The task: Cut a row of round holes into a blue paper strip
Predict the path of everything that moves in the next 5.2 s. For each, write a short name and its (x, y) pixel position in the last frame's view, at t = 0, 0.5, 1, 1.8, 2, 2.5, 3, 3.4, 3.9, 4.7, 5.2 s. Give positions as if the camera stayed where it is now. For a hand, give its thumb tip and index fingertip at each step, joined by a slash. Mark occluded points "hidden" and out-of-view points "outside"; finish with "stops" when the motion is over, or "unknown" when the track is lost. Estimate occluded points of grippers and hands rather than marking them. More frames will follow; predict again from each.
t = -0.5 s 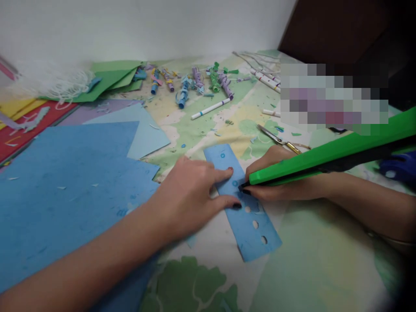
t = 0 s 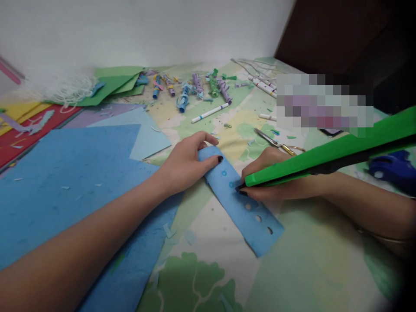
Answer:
green utility knife: (327, 156) (319, 148) (313, 153) (316, 154) (316, 153) (314, 156) (315, 157) (318, 157) (318, 159) (320, 160) (320, 167)
left hand: (218, 159)/(218, 145) (234, 197)/(231, 158) unknown

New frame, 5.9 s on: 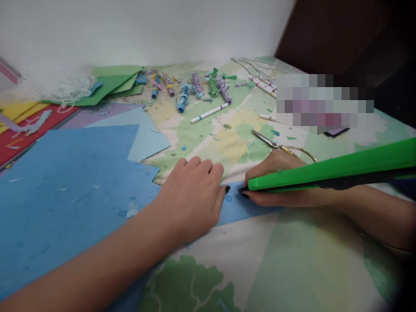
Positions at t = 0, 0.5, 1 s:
left hand: (226, 186)/(215, 188) (225, 193)/(212, 200) (225, 194)/(212, 203)

